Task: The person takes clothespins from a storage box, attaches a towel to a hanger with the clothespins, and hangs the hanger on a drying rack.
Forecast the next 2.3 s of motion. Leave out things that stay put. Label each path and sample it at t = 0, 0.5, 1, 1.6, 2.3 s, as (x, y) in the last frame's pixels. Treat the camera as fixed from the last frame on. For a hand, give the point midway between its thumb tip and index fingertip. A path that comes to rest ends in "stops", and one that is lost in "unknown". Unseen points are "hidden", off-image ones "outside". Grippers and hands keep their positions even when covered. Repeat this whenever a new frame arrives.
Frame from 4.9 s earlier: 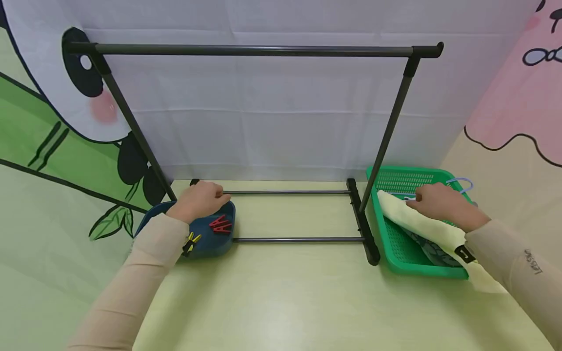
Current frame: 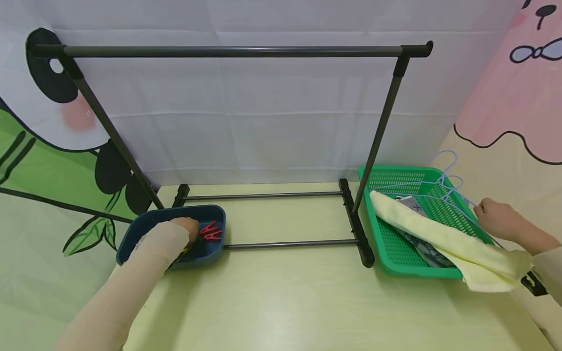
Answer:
blue wire hanger: hidden (436, 180) (434, 178) (436, 171) (457, 160)
yellow clothespin: hidden (186, 244) (187, 236) (189, 225) (197, 213)
left hand: (184, 241) (190, 233) (196, 217) (191, 216) (196, 211)

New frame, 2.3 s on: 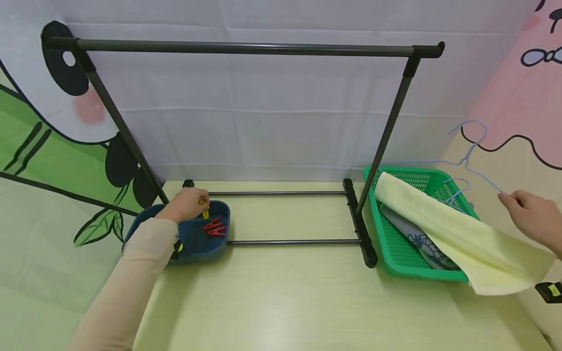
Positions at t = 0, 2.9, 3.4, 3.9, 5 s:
blue wire hanger: (464, 163) hidden hidden (474, 136) (407, 134)
pale yellow towel: (458, 234) hidden hidden (444, 219) (391, 208)
yellow clothespin: (204, 209) (218, 205) (221, 201) (237, 192) (277, 181)
left hand: (202, 207) (217, 204) (220, 199) (236, 190) (273, 181)

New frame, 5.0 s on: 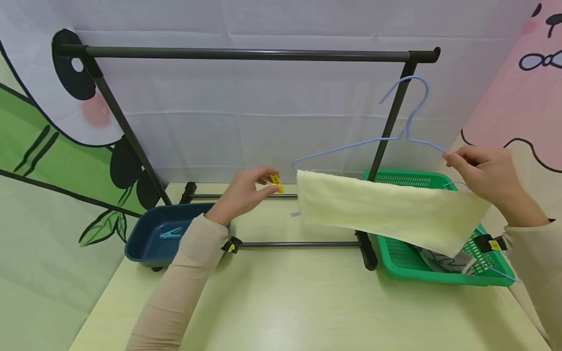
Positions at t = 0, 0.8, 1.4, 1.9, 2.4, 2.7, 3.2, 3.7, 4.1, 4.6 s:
blue wire hanger: (405, 137) (383, 142) (375, 147) (372, 148) (371, 146) (368, 148) (368, 146) (369, 144) stops
pale yellow towel: (389, 210) (374, 210) (370, 212) stops
yellow clothespin: (277, 183) (290, 178) (290, 179) (290, 179) (290, 180) (291, 181) (287, 179) (290, 175) stops
left hand: (273, 183) (284, 179) (284, 179) (283, 179) (284, 180) (285, 183) (284, 180) (275, 177) (254, 183) (234, 189)
right hand: (437, 162) (416, 163) (410, 167) (407, 168) (408, 166) (406, 166) (404, 166) stops

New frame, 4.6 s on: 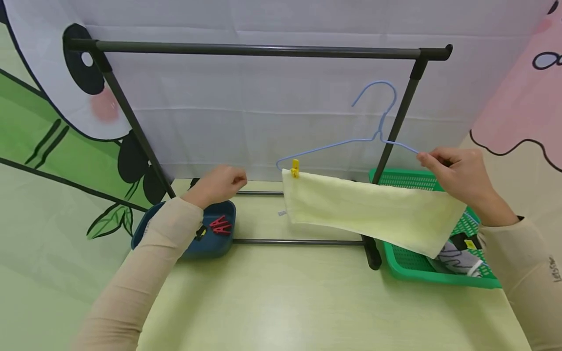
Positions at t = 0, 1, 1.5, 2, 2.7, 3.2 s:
left hand: (239, 186) (220, 213) stops

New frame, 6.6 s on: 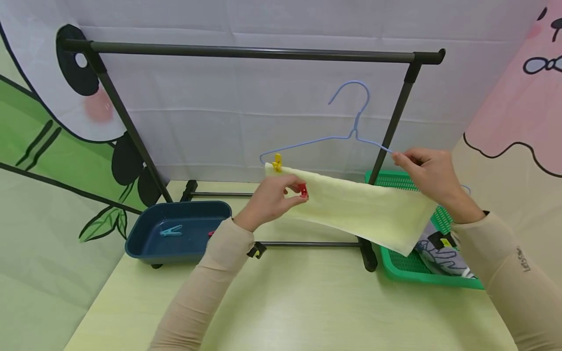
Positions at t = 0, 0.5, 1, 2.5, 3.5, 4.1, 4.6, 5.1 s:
blue wire hanger: (353, 137) (348, 137) (341, 141) (335, 143) stops
pale yellow towel: (349, 208) (344, 209) (339, 212) (336, 216) stops
yellow clothespin: (278, 163) (274, 166) (267, 169) (260, 172) stops
red clothespin: (303, 191) (314, 188) (322, 184) (356, 190) (366, 189) stops
left hand: (299, 194) (309, 190) (317, 187) (350, 190) (359, 190) stops
right hand: (385, 161) (381, 163) (373, 164) (369, 167) stops

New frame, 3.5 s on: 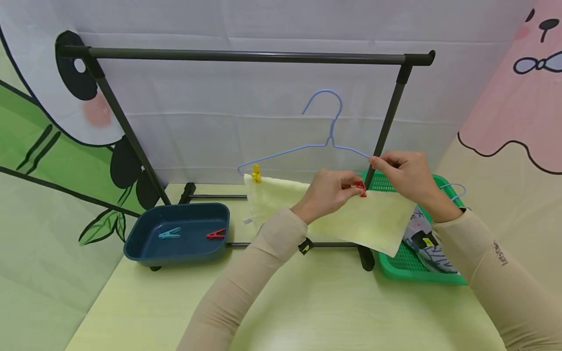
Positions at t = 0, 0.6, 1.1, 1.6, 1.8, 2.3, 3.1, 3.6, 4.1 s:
blue wire hanger: (329, 144) (328, 145) (325, 146) (327, 144) (329, 144) (329, 143) (335, 141) (332, 139) (328, 132)
pale yellow towel: (332, 218) (331, 218) (330, 218) (331, 219) (331, 218) (332, 218) (335, 210) (331, 208) (325, 206)
left hand: (354, 189) (356, 191) (355, 193) (355, 193) (355, 193) (355, 192) (314, 163) (284, 141) (281, 142)

